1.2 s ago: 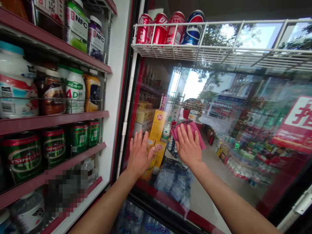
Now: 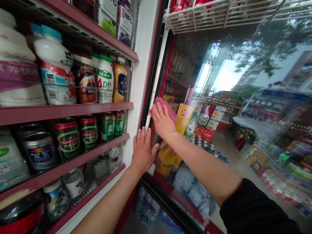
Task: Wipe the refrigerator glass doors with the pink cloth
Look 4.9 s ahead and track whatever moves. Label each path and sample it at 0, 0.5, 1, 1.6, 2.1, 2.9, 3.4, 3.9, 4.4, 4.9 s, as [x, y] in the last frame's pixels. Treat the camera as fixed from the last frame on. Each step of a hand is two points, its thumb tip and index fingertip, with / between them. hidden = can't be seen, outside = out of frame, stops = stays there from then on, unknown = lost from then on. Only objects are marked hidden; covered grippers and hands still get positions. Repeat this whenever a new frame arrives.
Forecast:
pink cloth: [164, 110] [160, 122] [157, 138] [193, 164] [221, 176] [178, 145] [262, 163] [254, 160] [206, 140] [226, 147]
left hand: [156, 144]/[150, 129] [152, 147]/[146, 133] [148, 156]/[143, 142] [176, 178]/[171, 159] [191, 185]/[185, 163] [169, 168]/[163, 150] [278, 203]/[264, 164] [270, 184]/[263, 162] [212, 154]/[210, 135] [234, 159]/[235, 138]
right hand: [155, 121]/[151, 110] [152, 131]/[148, 119] [149, 148]/[145, 136] [184, 176]/[177, 161] [208, 186]/[200, 170] [173, 156]/[166, 143] [245, 172]/[246, 152] [248, 182]/[243, 162] [213, 163]/[206, 150] [304, 225]/[304, 200]

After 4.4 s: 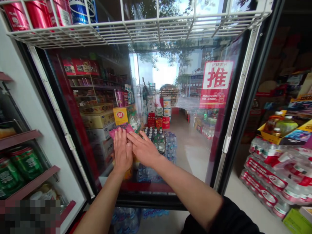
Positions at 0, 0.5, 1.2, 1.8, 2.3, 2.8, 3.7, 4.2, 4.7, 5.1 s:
pink cloth: [122, 135] [139, 132] [178, 130] [194, 140] [205, 116] [209, 116] [200, 156] [190, 129] [187, 134] [167, 122]
left hand: [129, 143]/[125, 130] [148, 137]/[142, 124] [182, 140]/[188, 126] [197, 151]/[205, 140] [212, 128]/[219, 111] [215, 129]/[223, 114] [206, 168]/[213, 158] [197, 140]/[201, 124] [192, 147]/[199, 133] [175, 132]/[176, 116]
right hand: [132, 148]/[127, 142] [174, 154]/[172, 141] [192, 161]/[191, 150] [202, 169]/[202, 158] [207, 176]/[204, 168] [206, 179]/[202, 170] [210, 190]/[206, 181] [201, 185]/[197, 176] [191, 184]/[186, 176] [182, 156]/[180, 146]

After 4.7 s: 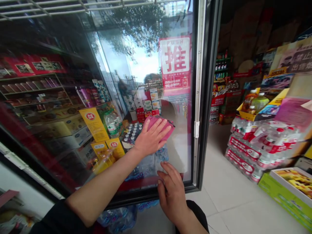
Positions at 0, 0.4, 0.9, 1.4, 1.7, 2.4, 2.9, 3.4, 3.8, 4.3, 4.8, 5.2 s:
pink cloth: [159, 128] [133, 119] [113, 128] [115, 134] [80, 138] [102, 143] [40, 151] [76, 130] [69, 128] [39, 132] [44, 131] [25, 142]
left hand: [166, 141]/[171, 126] [146, 129]/[142, 111] [128, 137]/[123, 122] [128, 143]/[124, 128] [98, 137]/[79, 126] [112, 151]/[111, 137] [48, 146]/[21, 147] [97, 134]/[81, 120] [89, 137]/[78, 121] [48, 137]/[39, 120] [34, 148]/[13, 133] [36, 169]/[15, 155]
right hand: [164, 181]/[157, 174] [151, 155]/[145, 144] [130, 142]/[125, 130] [128, 143]/[122, 132] [116, 148]/[110, 136] [97, 158]/[87, 149] [85, 162]/[75, 153] [90, 153]/[76, 142] [82, 157]/[65, 148] [40, 154]/[28, 148] [52, 147]/[32, 141] [36, 160]/[14, 153]

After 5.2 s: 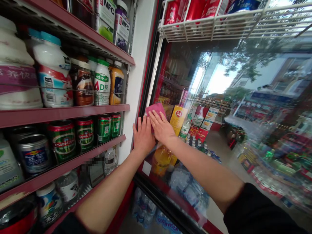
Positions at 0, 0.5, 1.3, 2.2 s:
pink cloth: [156, 113] [167, 129] [151, 132] [188, 163]
left hand: [151, 134]/[149, 118] [155, 153]/[153, 135] [152, 160]/[147, 144] [163, 180]/[162, 161]
right hand: [154, 128]/[149, 116] [162, 142]/[159, 127] [150, 149]/[144, 137] [188, 176]/[178, 165]

